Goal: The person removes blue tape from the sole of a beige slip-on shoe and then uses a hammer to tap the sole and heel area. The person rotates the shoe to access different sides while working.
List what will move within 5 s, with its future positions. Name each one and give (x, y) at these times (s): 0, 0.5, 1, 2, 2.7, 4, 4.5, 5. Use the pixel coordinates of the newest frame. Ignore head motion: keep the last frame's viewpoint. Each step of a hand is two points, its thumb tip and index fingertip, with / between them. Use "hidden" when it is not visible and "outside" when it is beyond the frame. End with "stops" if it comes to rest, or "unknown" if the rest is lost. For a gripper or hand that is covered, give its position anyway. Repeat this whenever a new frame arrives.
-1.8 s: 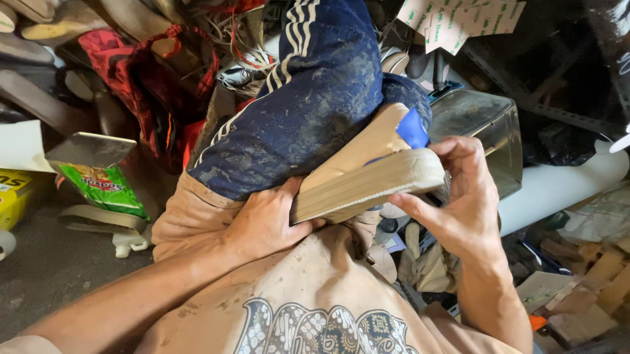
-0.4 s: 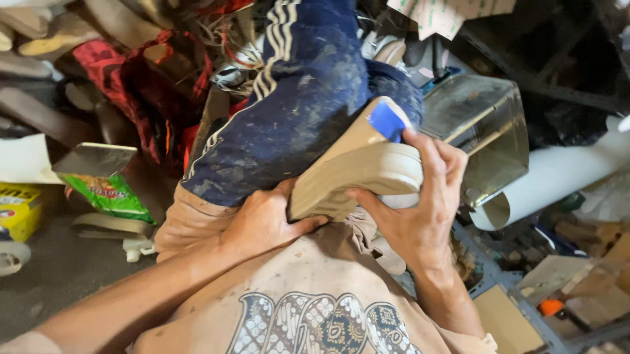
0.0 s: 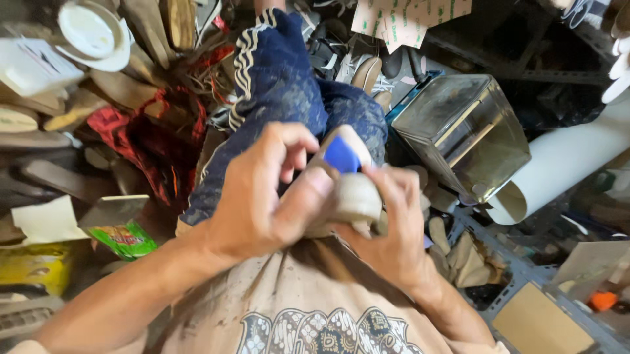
beige slip-on shoe on a wooden last: (343, 187) (345, 188) (361, 233) (349, 173) (346, 180) (343, 184) stops
blue tape strip: hidden (373, 185) (376, 182) (382, 177) (383, 172) (405, 214) (375, 218) (380, 203)
blue tape strip: (341, 155) (349, 163) (421, 169) hidden hidden (336, 209) stops
left hand: (322, 183)/(314, 153) (348, 177)/(340, 161) (407, 170)/(399, 175) (367, 240)/(385, 216) (356, 211)/(388, 146) (342, 253)/(365, 238) (347, 258)/(369, 239) (347, 258)/(364, 246)
right hand: (333, 224)/(371, 174) (341, 232)/(374, 196) (340, 236)/(365, 216) (383, 251)/(395, 128) (339, 240)/(374, 194) (419, 206)/(412, 206) (403, 234)/(381, 215) (397, 208)/(393, 187)

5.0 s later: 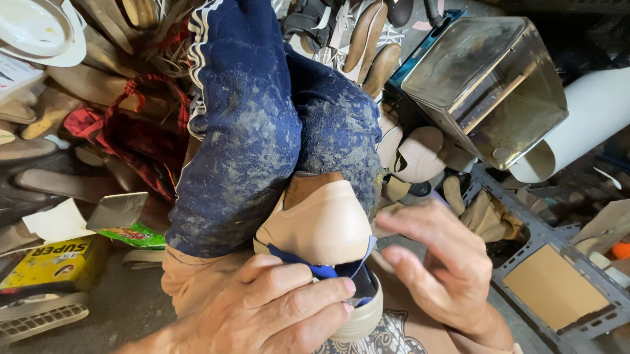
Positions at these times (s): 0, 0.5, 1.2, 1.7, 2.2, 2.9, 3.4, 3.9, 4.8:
beige slip-on shoe on a wooden last: (319, 236) (315, 237) (314, 239) (313, 255) (317, 242) (327, 281) (323, 280) (325, 260) (319, 284)
blue tape strip: (366, 256) (364, 257) (365, 300) (342, 316) (345, 283) (356, 324) (376, 318) (371, 285) (377, 349)
blue tape strip: (310, 266) (308, 268) (305, 268) (304, 276) (331, 271) (340, 299) (326, 297) (324, 300) (307, 314)
left hand: (325, 335)/(346, 316) (321, 342)/(344, 318) (318, 335)/(347, 319) (325, 339)/(341, 325) (319, 325)/(330, 301) (317, 342)/(335, 340) (313, 342)/(325, 332) (309, 346)/(327, 322) outside
right hand: (388, 257)/(385, 225) (389, 257)/(390, 235) (390, 342)/(391, 331) (361, 345)/(359, 328) (422, 308)/(412, 272) (367, 334)/(369, 325) outside/(367, 295) (372, 301)/(364, 282) (388, 352)/(379, 332)

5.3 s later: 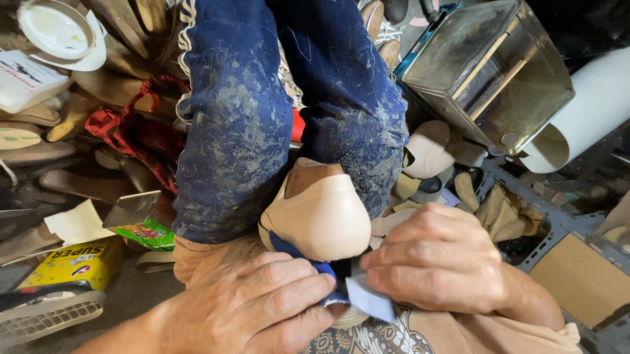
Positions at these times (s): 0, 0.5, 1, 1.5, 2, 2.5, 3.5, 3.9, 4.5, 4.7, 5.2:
beige slip-on shoe on a wooden last: (317, 224) (316, 218) (310, 188) (311, 226) (310, 200) (305, 183) (315, 143) (314, 178) (312, 157) (313, 149) (316, 146)
blue tape strip: (369, 297) (354, 255) (365, 252) (349, 157) (333, 184) (345, 222) (353, 155) (346, 209) (353, 172) (358, 149) (355, 147)
blue tape strip: (313, 265) (323, 254) (323, 211) (318, 167) (300, 192) (312, 204) (305, 159) (323, 242) (306, 178) (305, 160) (307, 167)
left hand: (312, 329)/(331, 318) (316, 299)/(322, 270) (309, 270)/(310, 216) (319, 223)/(314, 174) (312, 261)/(291, 193) (302, 271)/(294, 225) (305, 183)/(298, 164) (318, 241)/(314, 244) (297, 203)/(302, 177) (305, 185)/(298, 166) (303, 188)/(306, 158)
right hand: (391, 298)/(370, 281) (356, 293)/(372, 248) (359, 273)/(371, 238) (329, 212)/(360, 154) (330, 249)/(349, 186) (335, 253)/(344, 217) (334, 189)/(357, 160) (355, 252)/(372, 194) (333, 208)/(361, 179) (335, 201)/(352, 161) (333, 189)/(355, 156)

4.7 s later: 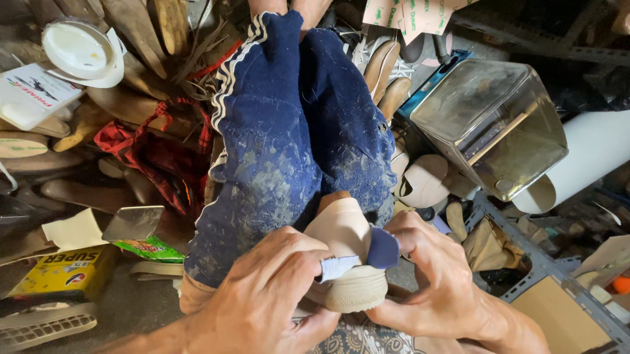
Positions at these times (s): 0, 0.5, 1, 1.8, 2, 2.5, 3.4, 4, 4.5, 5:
beige slip-on shoe on a wooden last: (343, 248) (345, 244) (346, 229) outside (318, 338) (286, 287) (291, 293) outside outside outside
blue tape strip: (383, 248) (382, 248) (378, 218) outside (315, 352) (271, 309) (280, 312) outside outside (450, 350)
blue tape strip: (338, 266) (337, 269) (339, 238) outside outside outside outside outside outside outside
left hand: (335, 291)/(331, 276) (332, 288)/(338, 264) (337, 277)/(329, 240) outside outside outside/(189, 346) outside/(194, 322) outside outside outside
right hand: (358, 296)/(377, 259) (358, 290)/(381, 258) (357, 281)/(380, 239) (343, 320)/(365, 269) (391, 269)/(418, 255) (361, 241)/(378, 214) (372, 293)/(401, 248) outside outside outside

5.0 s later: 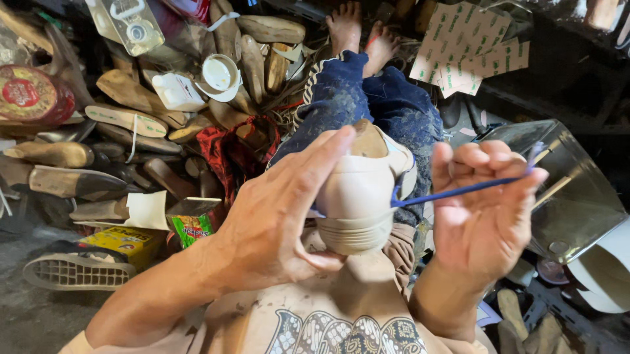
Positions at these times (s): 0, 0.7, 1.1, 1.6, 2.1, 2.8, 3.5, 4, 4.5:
beige slip-on shoe on a wooden last: (360, 187) (336, 182) (336, 179) (329, 188) (308, 188) (335, 166) (339, 171) (367, 168) (363, 174)
blue tape strip: (468, 189) (424, 185) (408, 183) (515, 156) (489, 160) (483, 164) (439, 170) (606, 111) hidden
left hand: (346, 272)/(343, 151) (299, 242)/(291, 181) (296, 216)/(292, 178) (278, 230)/(269, 192) (257, 221)/(255, 177) (361, 196)/(385, 162) (370, 203)/(387, 177) (396, 184)/(413, 162) (304, 209)/(302, 141)

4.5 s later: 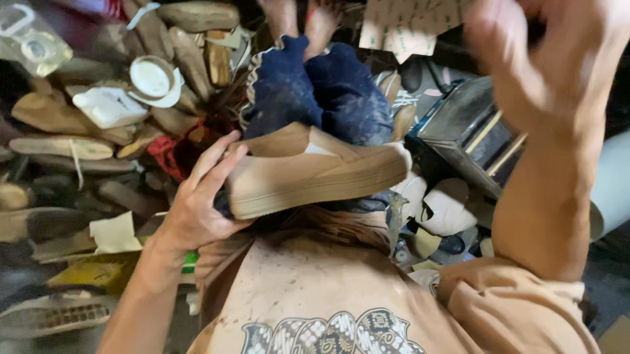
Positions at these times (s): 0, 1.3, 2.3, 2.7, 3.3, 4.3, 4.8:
beige slip-on shoe on a wooden last: (315, 172) (319, 175) (311, 172) (309, 173) (312, 170) (319, 171) (372, 193)
left hand: (260, 220)/(238, 151) (269, 222)/(253, 156) (335, 205)/(347, 147) (371, 212)/(364, 153) (378, 213)/(366, 160) (369, 221)/(361, 169) (360, 250)/(368, 202)
right hand: (444, 110)/(474, 28) (381, 194)/(399, 161) (361, 197)/(382, 143) (398, 193)/(431, 139) (383, 194)/(396, 183) (386, 209)/(405, 144) (391, 253)/(444, 156)

